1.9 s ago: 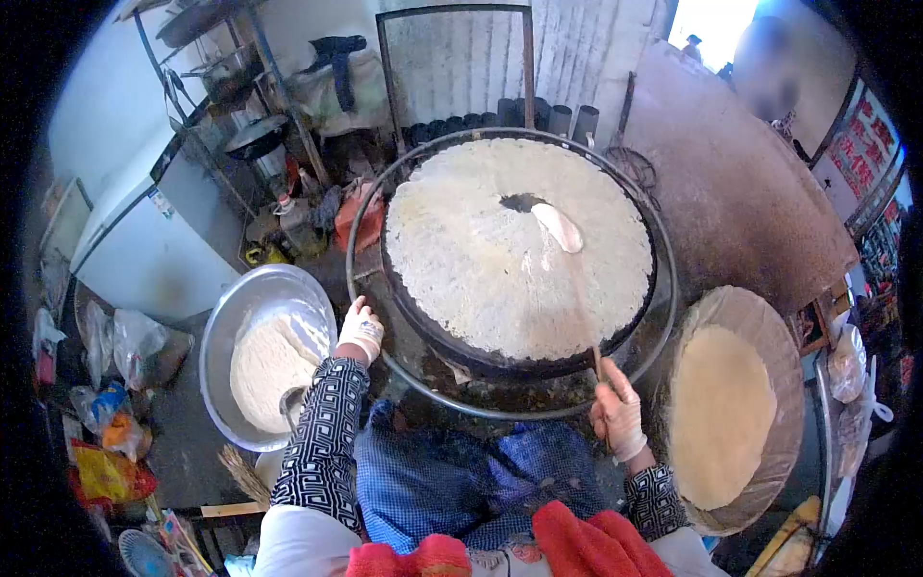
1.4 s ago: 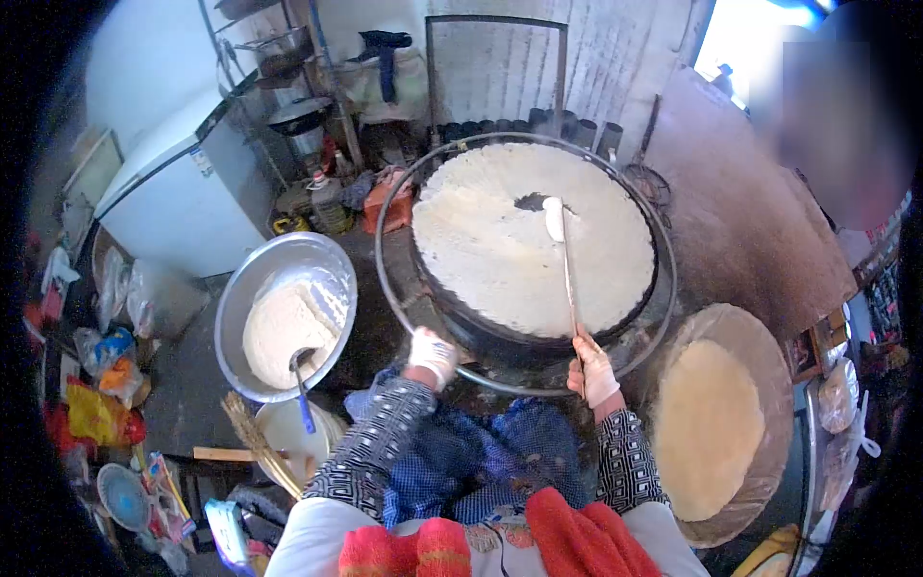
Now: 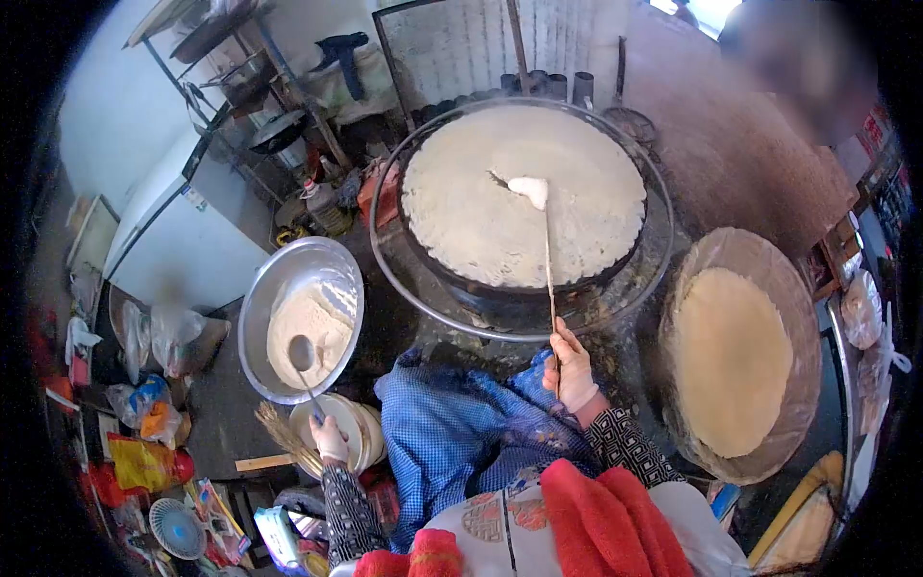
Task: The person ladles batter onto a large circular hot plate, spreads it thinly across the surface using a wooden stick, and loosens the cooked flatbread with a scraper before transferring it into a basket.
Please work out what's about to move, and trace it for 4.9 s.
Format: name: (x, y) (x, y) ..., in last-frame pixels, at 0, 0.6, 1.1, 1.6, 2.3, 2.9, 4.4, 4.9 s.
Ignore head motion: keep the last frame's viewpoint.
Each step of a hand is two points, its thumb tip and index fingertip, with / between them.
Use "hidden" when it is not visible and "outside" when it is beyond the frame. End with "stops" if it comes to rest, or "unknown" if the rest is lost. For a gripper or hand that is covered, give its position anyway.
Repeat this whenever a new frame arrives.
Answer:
thin wooden spreading stick: (549, 267) (560, 277) (547, 244) (550, 246) (527, 216) (614, 198) (524, 263) (565, 227)
metal ladle with blue handle: (307, 375) (438, 217) (520, 213) (382, 253) (326, 360) stops
left hand: (327, 415)/(318, 409) (442, 304)/(421, 278) (555, 281)/(535, 264) (386, 316)/(391, 319) (328, 378)/(310, 368) (459, 331)/(458, 323) (514, 349)/(505, 338) (491, 336)/(492, 334)
right hand: (555, 338)/(555, 321) (562, 342)/(560, 325) (540, 339)/(535, 328) (587, 326)/(582, 311) (561, 288)/(559, 273) (600, 277)/(602, 262) (564, 341)/(560, 321) (610, 290)/(605, 262)

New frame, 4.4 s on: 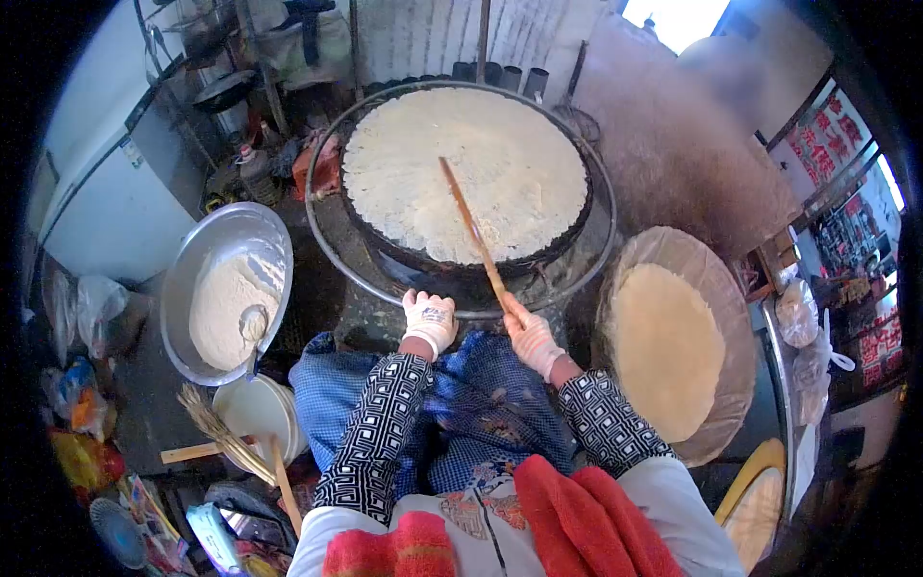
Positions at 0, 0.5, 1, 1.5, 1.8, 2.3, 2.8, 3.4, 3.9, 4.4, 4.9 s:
thin wooden spreading stick: (475, 234) (519, 201) (528, 221) (575, 157) (581, 206) (335, 316) (317, 459) stops
wide flat wooden stick: (286, 488) (286, 488) (286, 488) (286, 488) (286, 488) (286, 488) (286, 488) (348, 417) (451, 254) (572, 306) (470, 261)
left hand: (455, 324)/(445, 313) (431, 310)/(431, 309) (363, 285)/(363, 283) (327, 245)/(328, 249) (331, 246)/(332, 250) (484, 354)/(482, 357) (484, 396)/(481, 395) (471, 395)/(469, 388) (461, 341)/(455, 313) (574, 307)/(581, 258) (470, 263)/(463, 210)
right hand: (508, 317)/(503, 298) (555, 270)/(551, 242) (579, 299)/(572, 271) (593, 205)/(594, 193) (596, 277)/(601, 253) (442, 400)/(425, 390) (288, 489)/(294, 495) (537, 450)/(520, 460) (518, 392)/(519, 385) (578, 416)/(582, 395) (521, 356)/(515, 334)

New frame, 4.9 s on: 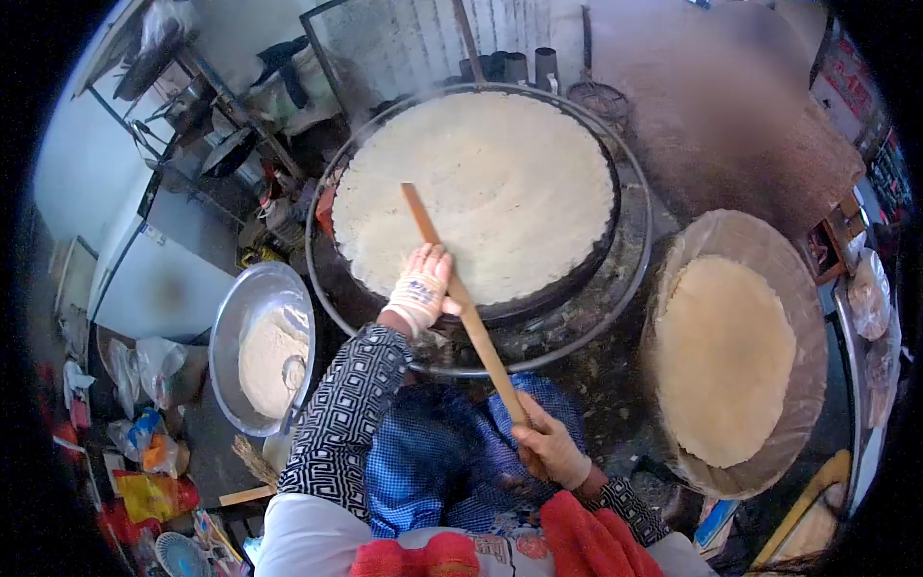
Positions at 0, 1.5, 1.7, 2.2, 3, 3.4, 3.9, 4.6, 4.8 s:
wide flat wooden stick: (466, 310) (431, 340) (534, 255) (504, 343) (441, 281) (385, 362) (571, 288) (402, 300) (390, 325)
left hand: (463, 315)/(448, 253) (391, 376)/(379, 348) (420, 382)/(406, 370) (527, 391)/(518, 341) (431, 278)/(418, 229) (373, 361)/(340, 311) (568, 284)/(562, 232) (385, 294)/(364, 251) (361, 317)/(334, 282)
right hand: (515, 431)/(518, 397) (509, 441)/(513, 426) (581, 365)/(587, 340) (565, 481)/(578, 450) (488, 387)/(487, 364) (456, 456)/(457, 418) (582, 419)/(587, 397) (453, 398)/(455, 372) (453, 414)/(455, 377)

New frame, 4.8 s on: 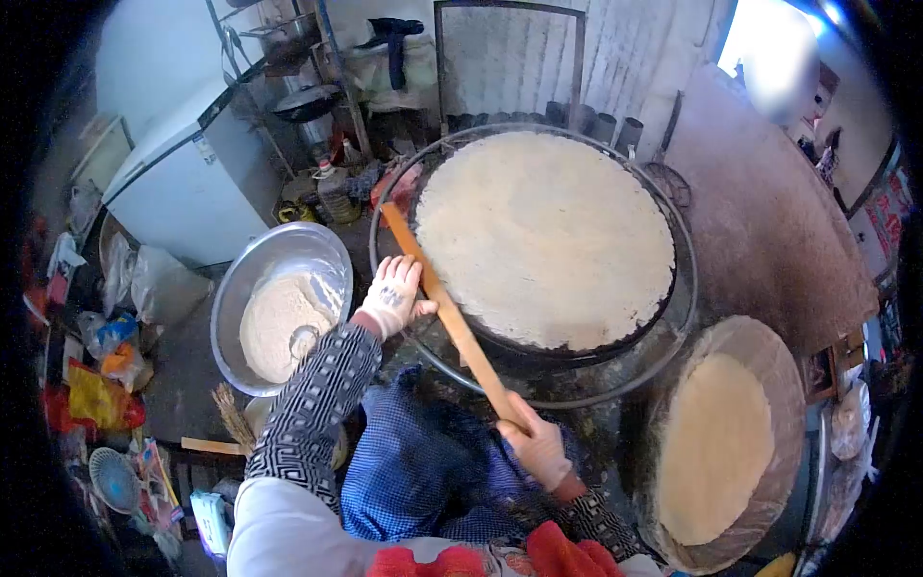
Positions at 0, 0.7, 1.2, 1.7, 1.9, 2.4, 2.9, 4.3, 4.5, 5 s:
wide flat wooden stick: (454, 325) (478, 361) (619, 399) (507, 368) (489, 387) (615, 308) (520, 282) (494, 337) (591, 291) (508, 318)
left hand: (432, 306)/(417, 263) (513, 456)/(512, 428) (613, 395)/(625, 337) (494, 361)/(483, 297) (473, 378)/(460, 311) (607, 306)/(609, 265) (504, 270)/(499, 226) (434, 357)/(421, 322) (449, 361)/(436, 345) (552, 462)/(551, 435)
right hand: (501, 427)/(513, 392) (533, 476)/(543, 447) (585, 523)/(590, 502) (534, 485)/(536, 461) (526, 499)/(537, 469) (619, 423)/(619, 406) (553, 390)/(560, 353) (561, 468)/(575, 432) (633, 411)/(648, 380) (544, 432)/(555, 401)

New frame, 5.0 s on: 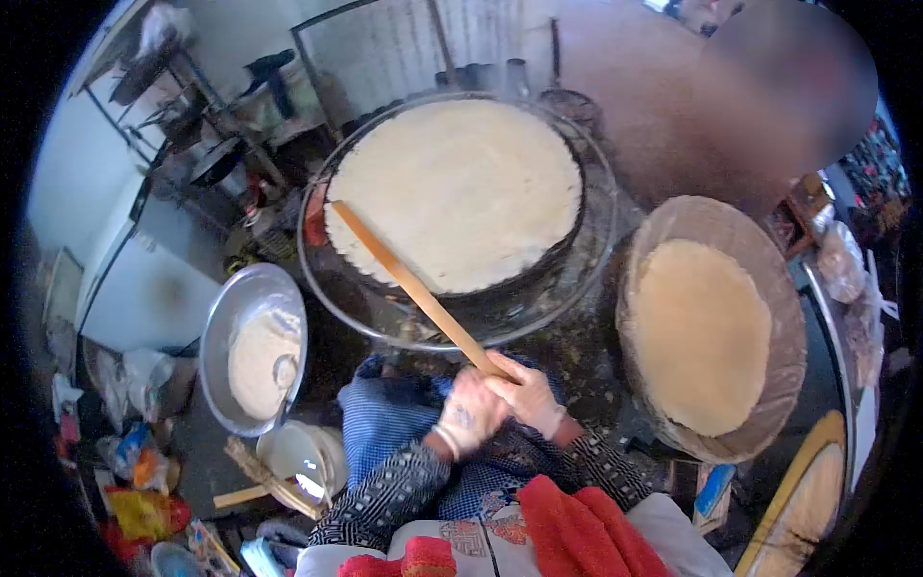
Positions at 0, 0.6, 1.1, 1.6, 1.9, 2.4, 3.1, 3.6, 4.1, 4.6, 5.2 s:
wide flat wooden stick: (421, 296) (568, 313) (440, 285) (482, 287) (493, 272) (334, 467) stops
left hand: (512, 405)/(503, 382) (570, 329)/(572, 270) (433, 286)/(415, 238) (373, 344)/(362, 331) (478, 373)/(469, 376) (437, 507)/(444, 496) outside outside outside outside (288, 543)/(283, 540)
right hand: (490, 380)/(493, 351) (588, 444)/(601, 421) (495, 376)/(496, 351) (545, 398)/(551, 370) (568, 388)/(567, 361) (343, 483)/(313, 459) outside/(408, 564) outside outside outside (607, 534)/(596, 532)

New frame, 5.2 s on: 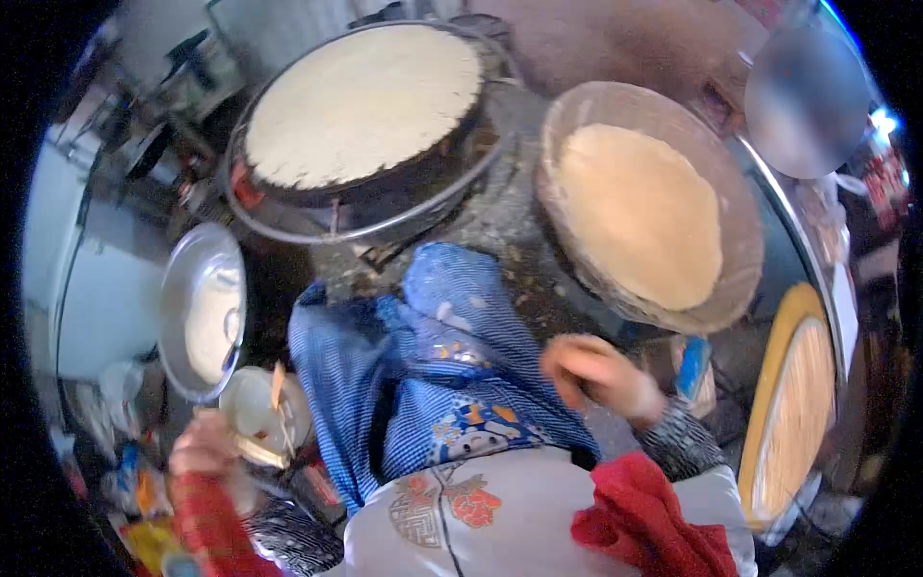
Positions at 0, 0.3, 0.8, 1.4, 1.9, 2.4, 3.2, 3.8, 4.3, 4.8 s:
blue scraper: (692, 368) (700, 365) (605, 326) (353, 226) (330, 199) (332, 196) (341, 208) (337, 207) (310, 206) (320, 188)
large round rotating hot plate: (365, 114) (365, 114) (365, 114) (365, 114) (352, 128) (332, 121) (319, 123) stops
left hand: (207, 433)/(203, 430) (271, 340)/(254, 323) (307, 404)/(292, 401) (300, 330)/(299, 326) (252, 244)/(253, 226) (385, 263)/(373, 265) (314, 310)/(287, 288) (306, 313)/(282, 295) stops
right hand: (561, 366)/(552, 378) (663, 352)/(698, 343) (715, 373)/(712, 374) (396, 219)/(374, 207) (353, 194)/(343, 186) (360, 185)/(353, 180) (366, 192)/(365, 189) (362, 193)/(360, 189) (341, 195)/(331, 189) (353, 175)/(338, 172)

